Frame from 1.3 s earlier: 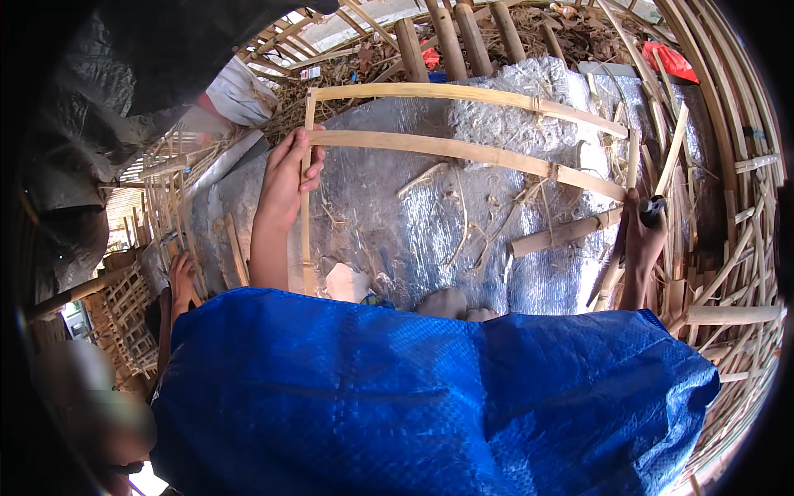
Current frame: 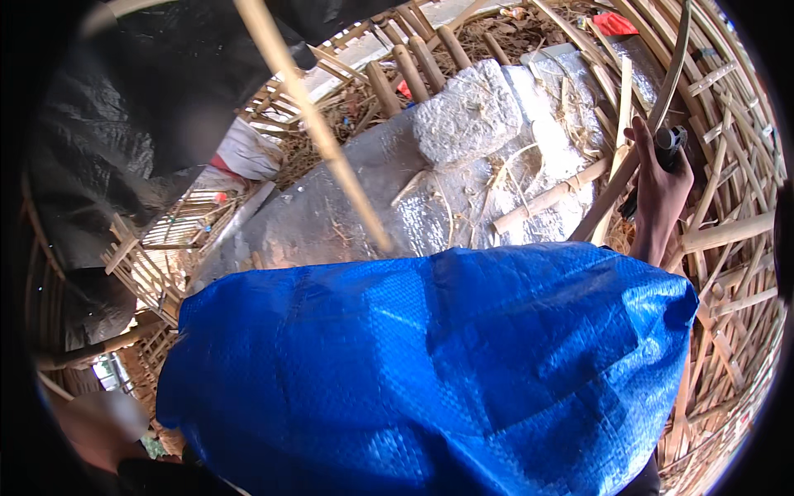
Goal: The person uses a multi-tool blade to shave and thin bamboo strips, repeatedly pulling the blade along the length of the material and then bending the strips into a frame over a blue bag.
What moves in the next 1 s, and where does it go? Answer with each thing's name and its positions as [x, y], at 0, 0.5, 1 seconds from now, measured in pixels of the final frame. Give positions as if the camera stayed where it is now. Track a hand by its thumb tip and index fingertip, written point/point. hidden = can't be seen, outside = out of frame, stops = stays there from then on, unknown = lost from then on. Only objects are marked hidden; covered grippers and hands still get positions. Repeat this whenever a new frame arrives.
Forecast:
bamboo strip frame: hidden [199, 44] [439, 163]
black multi-tool: [667, 146] [646, 160] [652, 185]
long flat bamboo strip: [644, 143] [633, 129] [639, 155]
right hand: [638, 124]/[639, 133] [618, 136]/[622, 145] [627, 163]/[628, 163]

